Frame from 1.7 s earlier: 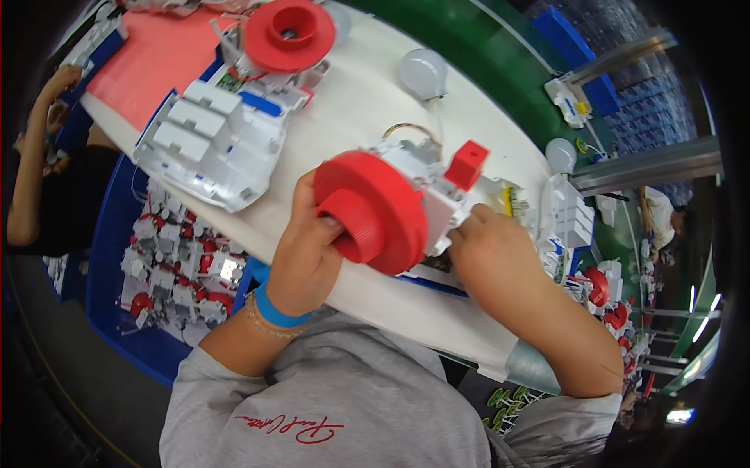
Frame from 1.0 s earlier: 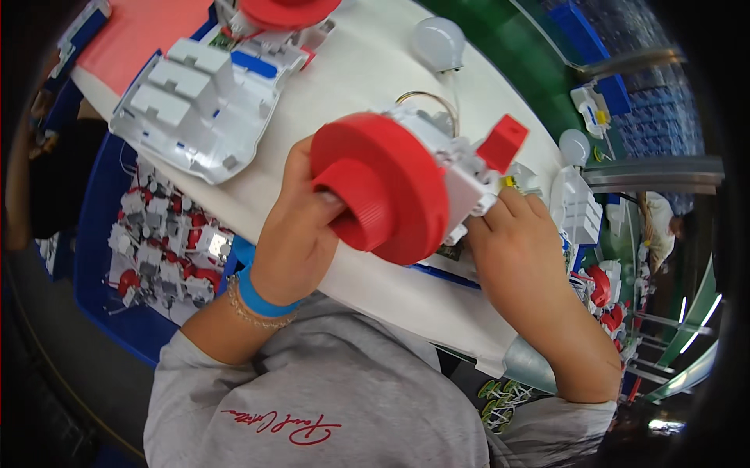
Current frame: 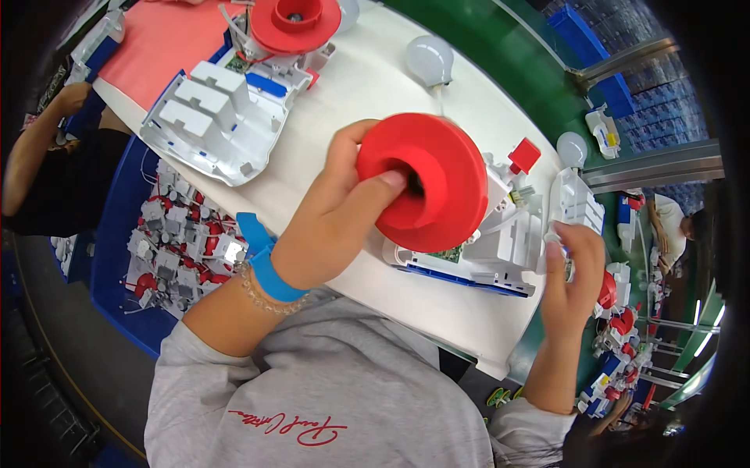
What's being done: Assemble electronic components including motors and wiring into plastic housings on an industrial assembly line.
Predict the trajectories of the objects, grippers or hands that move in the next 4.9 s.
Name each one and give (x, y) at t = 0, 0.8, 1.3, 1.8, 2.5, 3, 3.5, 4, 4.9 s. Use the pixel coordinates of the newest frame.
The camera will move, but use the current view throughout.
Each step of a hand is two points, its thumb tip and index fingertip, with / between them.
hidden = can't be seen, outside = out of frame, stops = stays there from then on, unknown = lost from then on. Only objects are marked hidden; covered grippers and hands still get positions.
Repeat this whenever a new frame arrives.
motor assembly with red funnel: (434, 185) (542, 121) outside (631, 116) stops
white and blue open housing: (492, 246) (524, 231) (518, 23) (648, 60) stops
white bulb: (429, 60) (429, 60) outside (614, 113) stops
motor assembly with red funnel: (291, 28) (291, 28) (291, 28) (291, 28) (373, 65) (445, 56) (426, 61) (422, 119) (447, 202)
white and blue open housing: (220, 119) (220, 119) (220, 119) (220, 119) (397, 166) (461, 138) (459, 136) (486, 166) (510, 190)
white bulb: (347, 12) (347, 12) (347, 12) (347, 12) (347, 12) (347, 12) (344, 6) (339, 97) (264, 142)
left hand: (393, 174)/(394, 126) (430, 209)/(429, 138) (384, 217)/(390, 165) (365, 233)/(378, 191) (281, 227)/(291, 193) (324, 41)/(319, 27) (317, 13)/outside (337, 72)/(350, 62) (398, 209)/(467, 129)
right hand: (542, 248)/(546, 230) (500, 263)/(494, 254) (504, 81)/(500, 76) (478, 59)/(496, 49) (448, 214)/(456, 202) (412, 215)/(427, 168) (439, 203)/(432, 195) (511, 225)/(505, 210) (507, 249)/(505, 232)

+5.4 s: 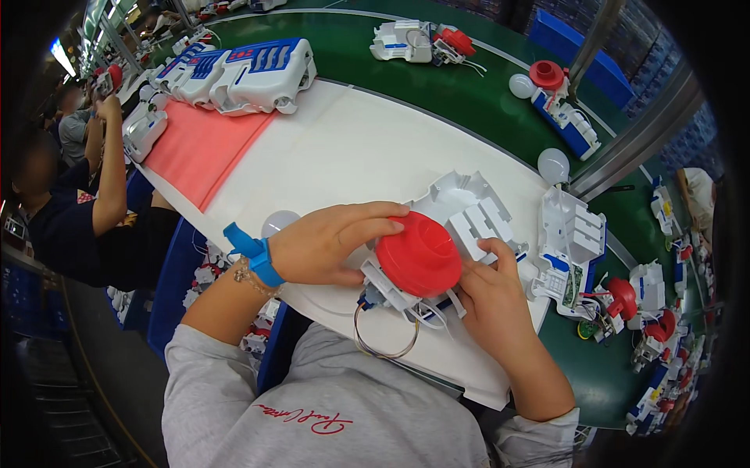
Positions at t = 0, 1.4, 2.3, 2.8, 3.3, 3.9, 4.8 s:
motor assembly with red funnel: (412, 262) (358, 238) (325, 223) (319, 231) (298, 228) (300, 227) (322, 214)
white and blue open housing: (465, 228) (457, 231) (419, 222) stops
motor assembly with red funnel: (452, 46) (452, 46) (516, 72) (524, 119) (530, 186) (511, 203) (511, 203)
white and blue open housing: (402, 42) (402, 42) (469, 66) (464, 94) (459, 136) (447, 143) (447, 143)
white bulb: hidden hidden hidden hidden (538, 153) (511, 156) hidden
left hand: (366, 277)/(408, 227) (341, 271)/(315, 197) (320, 274)/(276, 206) (308, 269)/(265, 205) (289, 259)/(241, 217) (284, 268)/(242, 222) (286, 256)/(253, 210)
right hand: (463, 289)/(452, 269) (449, 291)/(442, 270) (499, 107)/(505, 72) (482, 142)/(488, 133) (471, 202)/(478, 193) (374, 220)/(367, 209) (379, 239)/(365, 224)

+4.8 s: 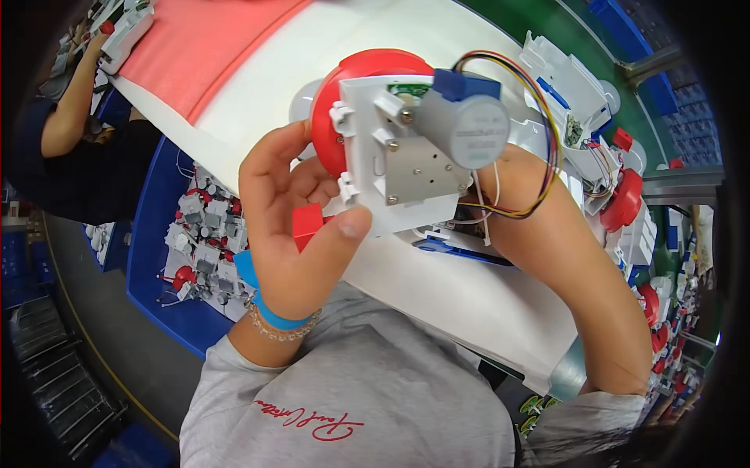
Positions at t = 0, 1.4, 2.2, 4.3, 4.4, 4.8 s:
motor assembly with red funnel: (398, 140) (395, 158) (398, 157) (413, 154) (446, 152) (449, 155)
left hand: (364, 217)/(293, 122) (347, 233)/(287, 151) (349, 243)/(282, 142) (412, 241)/(339, 122) (420, 237)/(342, 111) (418, 243)/(338, 116)
right hand: (478, 193)/(462, 168) (479, 214)/(461, 191) (477, 212)/(459, 190) (497, 202)/(479, 169) (453, 164)/(429, 130) (452, 183)/(427, 150)

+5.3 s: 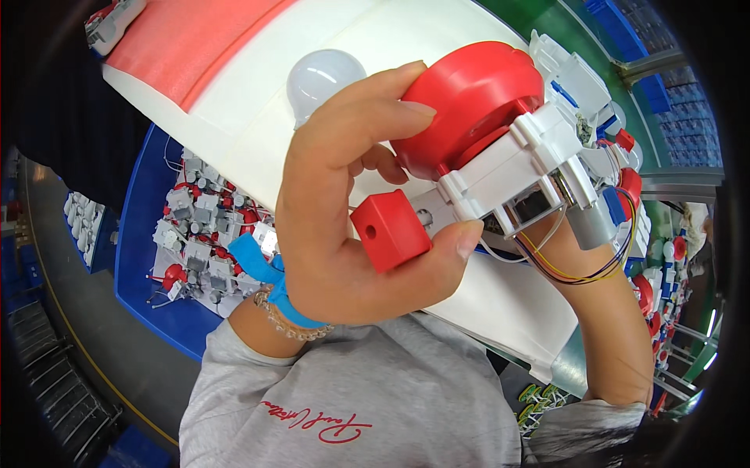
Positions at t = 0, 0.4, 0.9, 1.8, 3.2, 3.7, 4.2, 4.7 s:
motor assembly with red funnel: (498, 143) (490, 134) (454, 144) (374, 98) (464, 145) (467, 147) (478, 145) (482, 146)
left hand: (450, 227)/(398, 99) (452, 208)/(383, 85) (405, 196)/(344, 102) (313, 124)/(331, 92) (413, 179)/(388, 118) (424, 183)/(400, 118) (438, 188)/(406, 111) (444, 204)/(414, 122)
right hand: (480, 159)/(459, 123) (472, 191)/(473, 150) (451, 193)/(452, 184) (532, 395)/(519, 400) (603, 252)/(604, 234) (552, 217)/(552, 205) (534, 223)/(534, 209) (551, 246)/(552, 232)

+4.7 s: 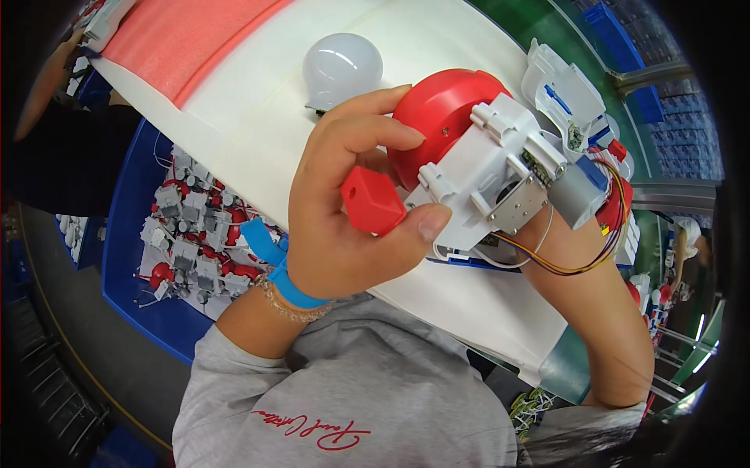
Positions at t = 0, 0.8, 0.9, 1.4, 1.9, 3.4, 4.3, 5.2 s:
motor assembly with red funnel: (478, 158) (466, 174) (467, 178) (431, 161) outside outside outside outside
white and blue open housing: (480, 253) (480, 253) (480, 253) (497, 227) (543, 86) (532, 13) (586, 14) outside
white bulb: (342, 70) (342, 70) (342, 70) (342, 70) (277, 120) outside outside outside
white and blue open housing: (562, 96) (562, 96) (562, 96) (562, 96) (562, 96) (562, 96) (562, 96) (544, 100)
round yellow circuit board with wire: hidden hidden (583, 267) (560, 258) (653, 219) (545, 23) (603, 24) (595, 14)
left hand: (437, 213)/(411, 131) (459, 190)/(450, 96) (481, 173)/(468, 89) (462, 115)/(475, 103) unknown
right hand: (540, 254)/(541, 240) (529, 242)/(536, 221) (576, 244)/(577, 228) (547, 212)/(533, 213) (642, 153)/(611, 115) (555, 26)/(543, 22) (608, 29)/(595, 24) outside

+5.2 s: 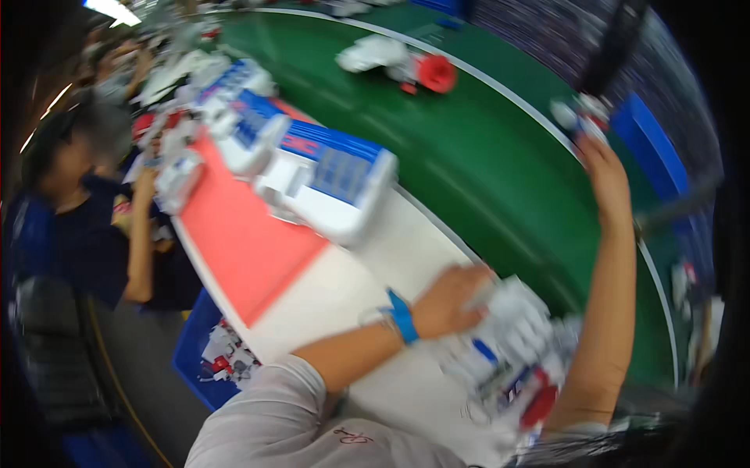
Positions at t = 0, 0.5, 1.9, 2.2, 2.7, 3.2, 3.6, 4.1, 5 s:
motor assembly with red funnel: (591, 110) (606, 127) stops
white and blue open housing: (589, 131) (610, 164) stops
white bulb: (564, 113) (578, 132) stops
motor assembly with red funnel: (533, 398) (532, 404) (505, 403) (507, 404) (500, 422) (460, 431) (455, 450) outside (475, 410)
white and blue open housing: (498, 339) (481, 355) (432, 439) (432, 439) (455, 439) (470, 424) (479, 425) (469, 427) (460, 442)
white bulb: (563, 338) (554, 339) (439, 435) (439, 435) outside outside outside stops
left hand: (480, 314)/(490, 274) (452, 355)/(470, 318) (486, 421)/(511, 366) (493, 425)/(521, 368) (472, 412)/(509, 365) (445, 428)/(456, 407) (440, 421)/(428, 367) (427, 436)/(426, 417) (446, 435)/(468, 367)
right hand: (586, 147)/(579, 138) outside (501, 432)/(511, 423) (500, 434)/(510, 423) (513, 406)/(517, 395) (447, 464)/(451, 457) (466, 463)/(465, 460) (459, 460)/(452, 454) (486, 403)/(508, 389)

